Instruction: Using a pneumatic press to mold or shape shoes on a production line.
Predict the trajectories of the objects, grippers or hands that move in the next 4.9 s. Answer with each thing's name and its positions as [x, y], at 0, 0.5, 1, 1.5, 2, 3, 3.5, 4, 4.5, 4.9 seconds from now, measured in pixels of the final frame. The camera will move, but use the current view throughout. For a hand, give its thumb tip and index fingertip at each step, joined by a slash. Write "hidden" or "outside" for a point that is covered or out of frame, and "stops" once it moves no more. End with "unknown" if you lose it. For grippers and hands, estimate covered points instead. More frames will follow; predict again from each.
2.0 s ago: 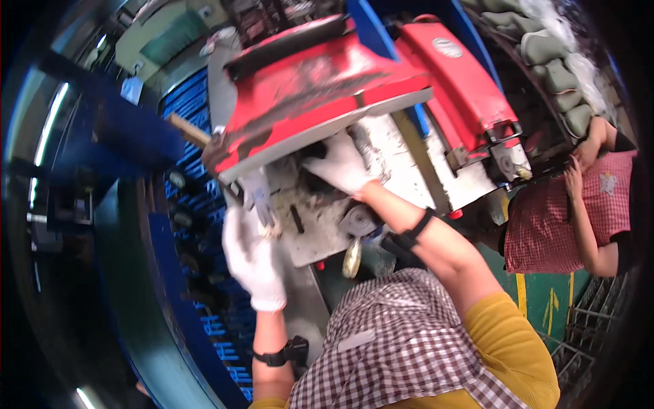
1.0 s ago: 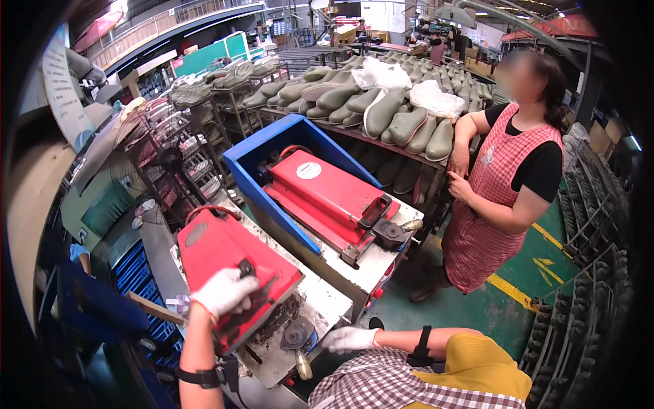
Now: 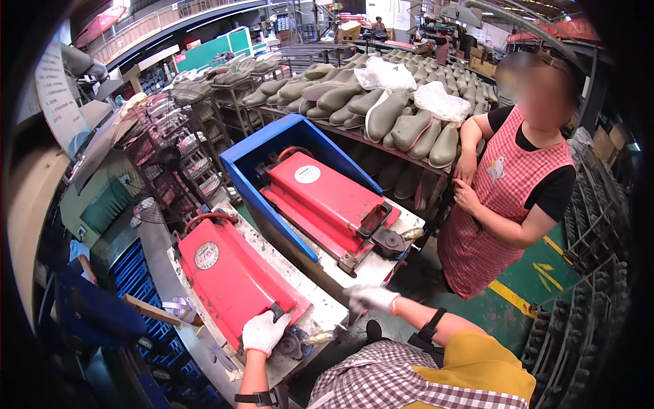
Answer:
red press lid with chipped edge: [327, 202] [327, 202] [327, 202] [328, 198] [335, 162] [309, 139] stops
black shoe on a last: hidden hidden hidden hidden [342, 214] [309, 293] outside outside outside outside
left hand: [289, 317]/[275, 323] [267, 307]/[266, 311] [379, 255]/[377, 232] [376, 237]/[378, 220] [349, 159]/[344, 141] [291, 342]/[288, 320] outside outside outside outside
right hand: [350, 293]/[345, 297] [399, 231]/[404, 233] [399, 233]/[404, 238] [397, 265]/[391, 257] [338, 231]/[336, 205] [326, 317]/[301, 299] [307, 358]/[288, 352] [308, 353]/[289, 350] [309, 351]/[290, 348] [303, 353]/[287, 348]

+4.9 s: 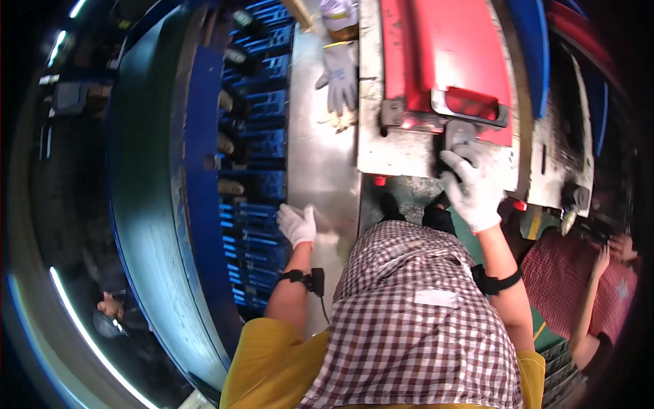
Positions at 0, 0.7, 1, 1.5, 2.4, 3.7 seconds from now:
left hand: [311, 206]/[280, 205] [343, 222]/[301, 195] [346, 220]/[303, 193] [347, 221]/[308, 196] stops
right hand: [451, 176]/[449, 155] [469, 172]/[477, 167] [470, 172]/[479, 169] [473, 171]/[481, 167] [476, 169]/[485, 166] [473, 173]/[478, 167]

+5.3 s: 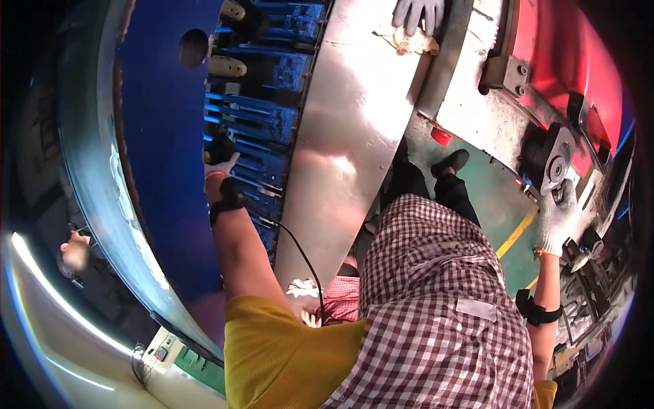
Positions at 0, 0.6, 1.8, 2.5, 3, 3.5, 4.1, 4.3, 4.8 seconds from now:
round metal latch with lever: [593, 243] [593, 243] [593, 243] [593, 243] [589, 242] [574, 226] [598, 252] stops
black shoe on a last: [220, 148] [279, 189] [614, 172] [607, 176] hidden hidden hidden hidden hidden
left hand: [195, 151]/[202, 145] [267, 207]/[274, 186] unknown
right hand: [545, 184]/[552, 181] [539, 179]/[547, 172] [614, 176]/[626, 172] [604, 229]/[605, 224] [566, 254]/[560, 243] [581, 263]/[578, 250] unknown

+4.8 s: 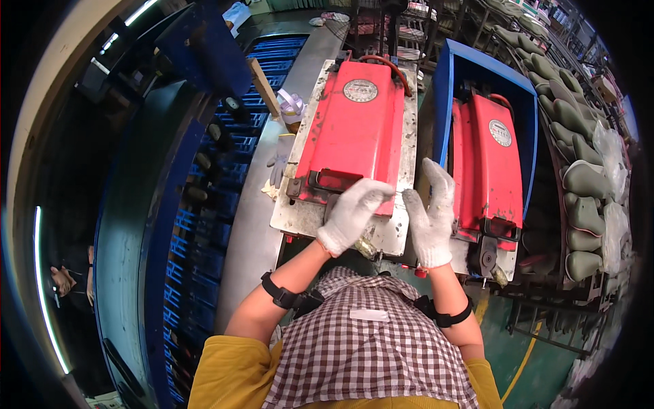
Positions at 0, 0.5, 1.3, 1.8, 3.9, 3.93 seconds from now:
left hand: [381, 194]/[388, 189] [357, 175]/[367, 177] [372, 183]/[362, 188] [377, 181]/[366, 182] [377, 187]/[367, 188] [379, 187]/[368, 188]
right hand: [408, 193]/[427, 164] [367, 191]/[368, 169] unknown

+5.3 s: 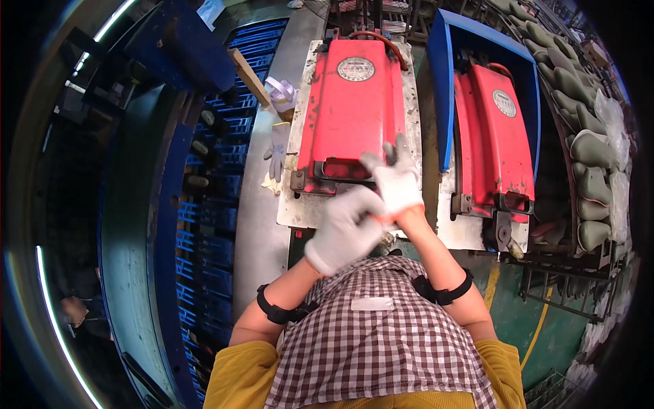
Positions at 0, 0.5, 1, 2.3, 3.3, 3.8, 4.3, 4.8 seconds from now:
red press lid with black handle: [354, 110] [354, 110] [354, 110] [364, 93] [412, 36] [412, 36] hidden hidden
round metal latch with lever: [380, 238] [380, 238] hidden [349, 213] [358, 216] stops
black shoe on a last: hidden hidden hidden hidden [242, 184] [203, 209] [194, 198] [194, 198]
left hand: [373, 217]/[380, 215] [395, 240]/[397, 235] [384, 222]/[390, 211] [377, 132]/[366, 123] [258, 198]/[277, 183] [200, 207]/[204, 210] [198, 250]/[190, 259] [187, 281]/[195, 277]
right hand: [364, 168]/[378, 147] [385, 160]/[387, 146] [332, 201]/[332, 166] [336, 234]/[345, 242] [299, 215]/[296, 179] [347, 199]/[346, 188] [358, 201]/[354, 191] [356, 198]/[352, 189]

